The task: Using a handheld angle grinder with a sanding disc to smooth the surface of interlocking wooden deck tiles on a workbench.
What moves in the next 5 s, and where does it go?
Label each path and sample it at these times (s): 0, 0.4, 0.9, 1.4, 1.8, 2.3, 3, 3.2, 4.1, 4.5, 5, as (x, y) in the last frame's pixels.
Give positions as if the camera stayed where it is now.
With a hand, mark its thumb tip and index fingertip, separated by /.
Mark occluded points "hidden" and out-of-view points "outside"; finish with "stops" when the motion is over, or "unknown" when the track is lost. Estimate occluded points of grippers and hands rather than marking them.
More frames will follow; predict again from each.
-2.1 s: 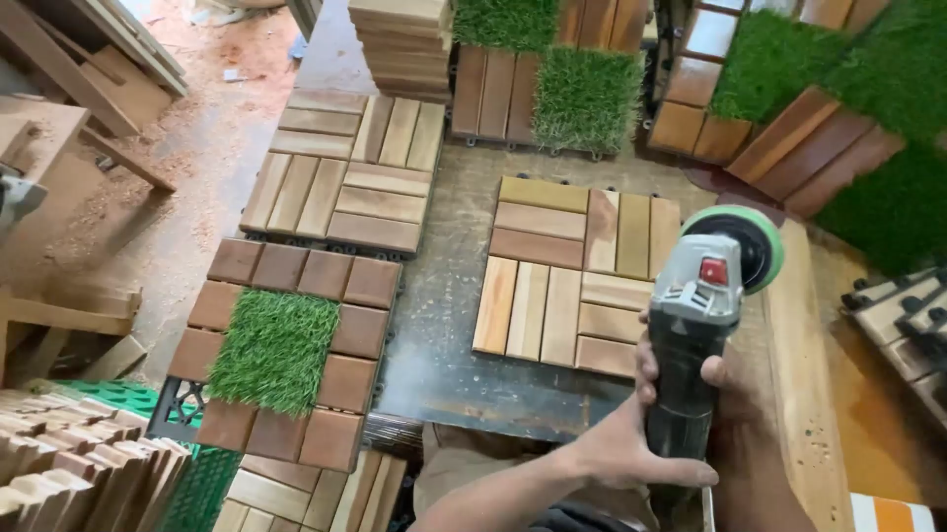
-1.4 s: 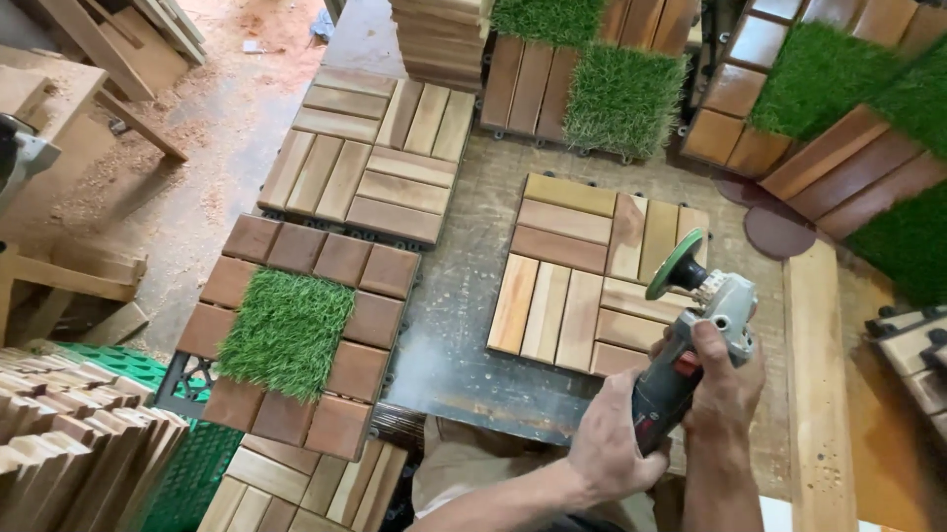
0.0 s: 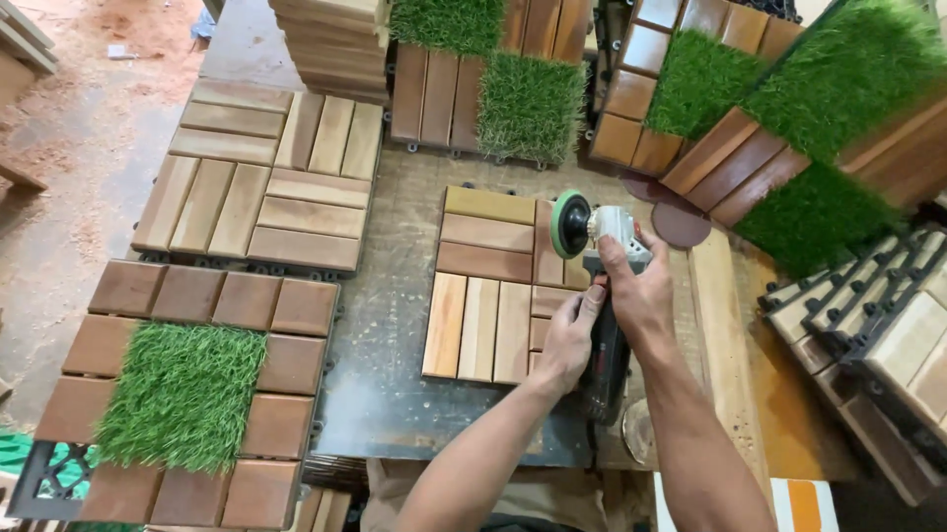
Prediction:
angle grinder with green sanding disc: (610, 288) (602, 297) (649, 270) (605, 258) (521, 238) (500, 246) (614, 277) (648, 301) (536, 312) (535, 305) (576, 328)
left hand: (605, 283)/(614, 313) (596, 262)/(623, 292) (495, 302)/(437, 265) (494, 300)/(444, 262) (490, 303)/(441, 262) (465, 287)/(416, 260) (488, 291)/(438, 253) (507, 320)/(451, 275) (467, 326)/(428, 294) (445, 327)/(417, 297) (466, 321)/(427, 285)
right hand: (601, 239)/(635, 234) (587, 248)/(626, 243) (618, 224)/(664, 203) (566, 216)/(608, 195) (477, 204)/(520, 177) (451, 229)/(496, 195) (562, 249)/(615, 215) (604, 264)/(649, 238) (476, 292)/(493, 234) (481, 280)/(499, 224) (524, 310)/(540, 255)

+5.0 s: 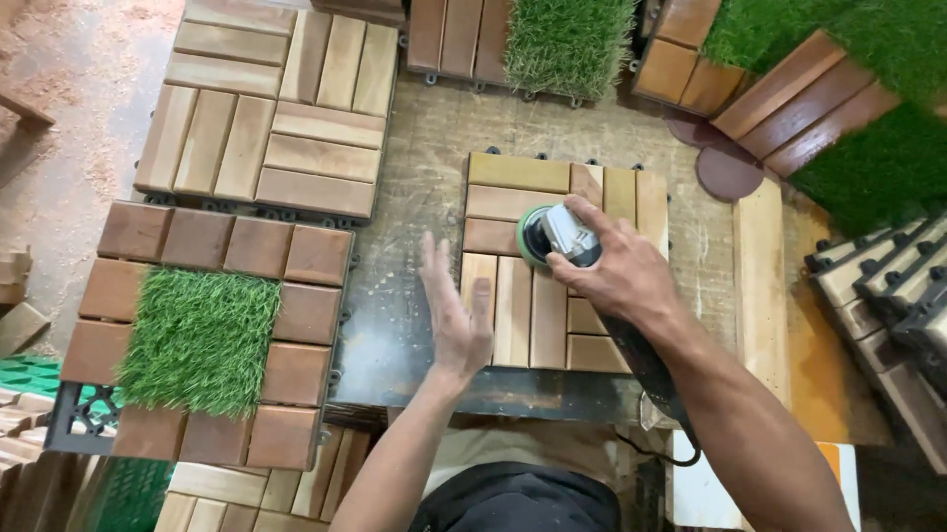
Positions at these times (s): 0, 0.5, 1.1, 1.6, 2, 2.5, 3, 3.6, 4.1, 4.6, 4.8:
angle grinder with green sanding disc: (604, 287) (695, 294) (706, 279) (671, 262) (669, 230) (696, 244) (671, 244) (674, 241) (674, 239) (648, 229) (633, 220)
left hand: (486, 277)/(444, 237) (554, 236)/(518, 185) (570, 213)/(549, 171) (546, 198)/(525, 163) stops
right hand: (548, 267)/(568, 205) (647, 251)/(683, 203) (661, 236)/(695, 196) (623, 224)/(650, 176) (621, 184)/(650, 139) (660, 191)/(695, 154) (636, 190)/(666, 156) (637, 186)/(673, 152) (639, 185)/(675, 150) (603, 177)/(637, 140) (593, 165)/(624, 127)

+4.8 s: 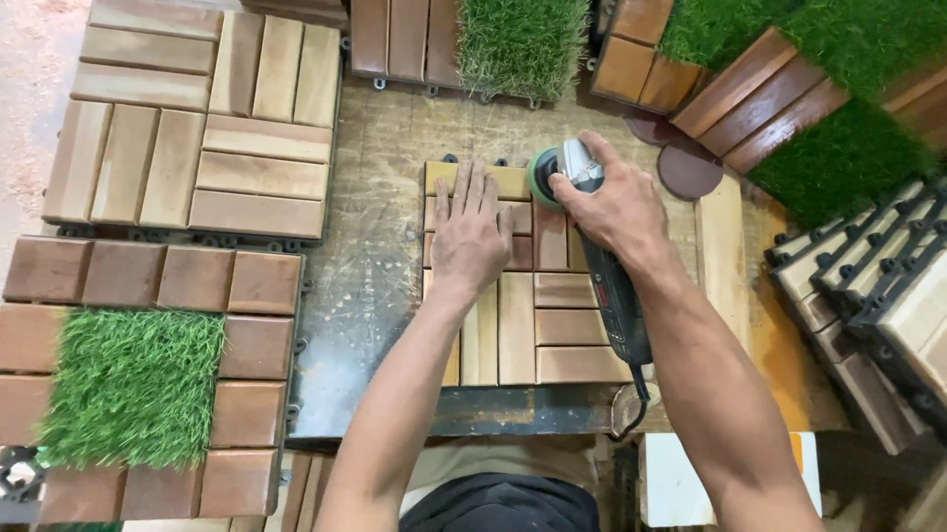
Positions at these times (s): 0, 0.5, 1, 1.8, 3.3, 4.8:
angle grinder with green sanding disc: (598, 231) (606, 223) (569, 220) (489, 222) (541, 219) (660, 247)
left hand: (509, 210)/(491, 176) (496, 209)/(474, 176) (475, 220)/(454, 187) (438, 245)/(405, 214) (445, 246)/(418, 216) (470, 250)/(444, 215)
right hand: (553, 177)/(584, 134) (570, 164)/(599, 126) (523, 169)/(552, 123) (429, 181)/(456, 130) (495, 170)/(522, 123) (629, 188)/(656, 153)

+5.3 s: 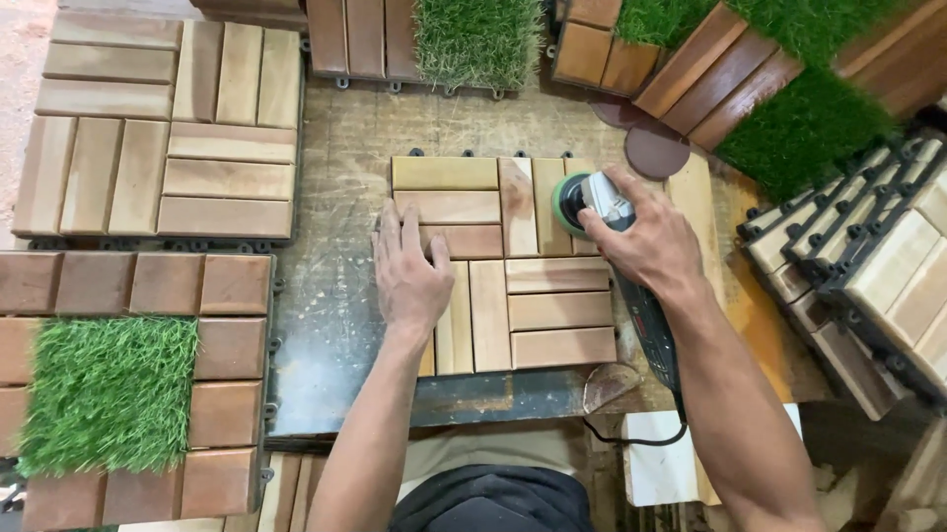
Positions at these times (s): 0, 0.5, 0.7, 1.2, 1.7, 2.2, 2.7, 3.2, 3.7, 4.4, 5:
angle grinder with green sanding disc: (624, 254) (639, 310) (623, 299) (598, 238) (586, 232) (619, 338) (558, 346) (628, 343) (638, 373) (601, 405) (634, 341)
left hand: (440, 241)/(412, 208) (459, 244)/(421, 204) (456, 241)/(420, 200) (454, 240)/(421, 203) (450, 238)/(418, 205) (434, 232)/(411, 206) (434, 234)/(416, 211) (436, 234)/(419, 211) (441, 239)/(421, 213) (455, 249)/(427, 208) (450, 246)/(425, 209)
right hand: (583, 214)/(607, 167) (593, 286)/(614, 225) (574, 276)/(593, 218) (549, 211)/(570, 158) (534, 203)/(556, 153) (579, 309)/(610, 256) (508, 325)/(531, 260) (585, 309)/(619, 257) (596, 344)/(629, 293) (559, 388)/(582, 322) (591, 307)/(626, 258)

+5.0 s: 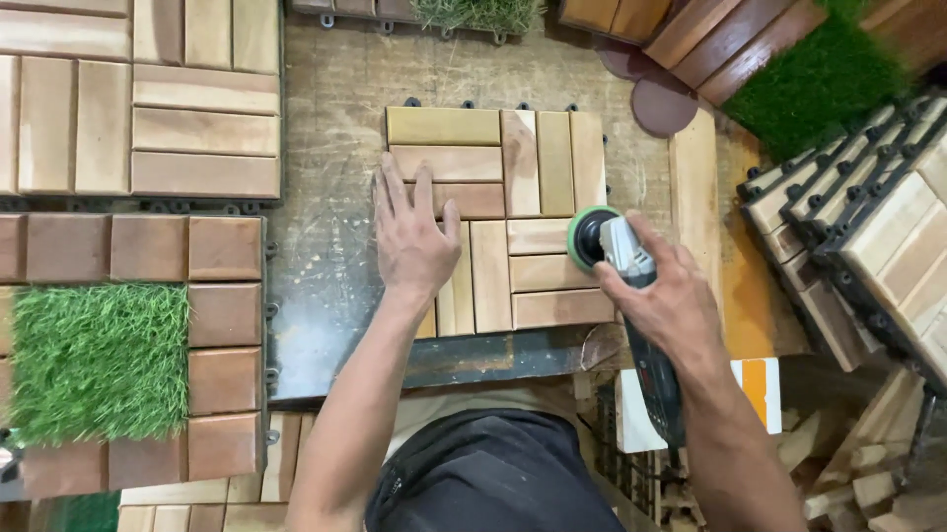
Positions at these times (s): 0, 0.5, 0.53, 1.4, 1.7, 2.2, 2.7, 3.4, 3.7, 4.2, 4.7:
angle grinder with green sanding disc: (638, 303) (644, 333) (644, 340) (537, 262) (522, 311) (511, 276) (493, 357) (476, 324) (471, 330) (462, 279) (469, 281)
left hand: (450, 205)/(424, 166) (451, 204)/(426, 164) (451, 205)/(425, 163) (415, 212)/(400, 171) (413, 210)/(402, 169) (407, 209)/(399, 168) (380, 204)/(390, 163) (361, 190)/(380, 158) (347, 186)/(376, 156) (323, 184)/(350, 147) (312, 186)/(345, 146)
right hand: (597, 269)/(632, 219) (607, 307)/(642, 258) (605, 316)/(638, 264) (487, 247)/(504, 183) (475, 311)/(484, 237) (463, 275)/(469, 207) (455, 373)/(447, 296) (434, 336)/(427, 267) (437, 348)/(422, 278) (417, 287)/(414, 211) (422, 288)/(422, 212)

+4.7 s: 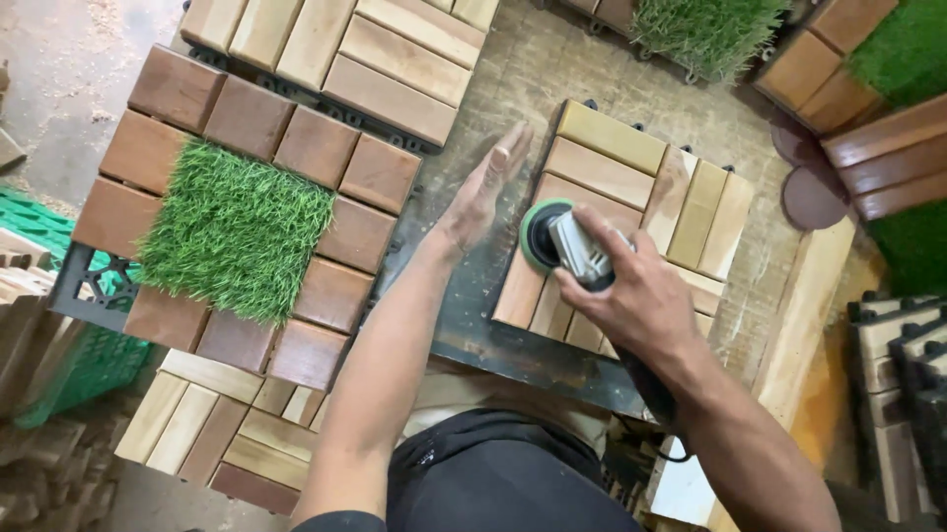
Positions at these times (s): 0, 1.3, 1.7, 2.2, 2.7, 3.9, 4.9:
angle grinder with green sanding disc: (602, 293) (727, 232) (748, 233) (681, 258) (662, 337) (641, 324) (702, 312)
left hand: (498, 150)/(524, 122) (618, 229)/(585, 161) (651, 293)/(644, 210) (603, 349)/(581, 267) (531, 296)/(520, 246) (526, 299)/(513, 238) (551, 285)/(527, 214)
right hand: (554, 282)/(580, 211) (708, 165)/(752, 129) (745, 162)/(791, 132) (640, 216)/(678, 163) (620, 315)/(650, 253) (594, 305)/(618, 245) (665, 281)/(702, 226)

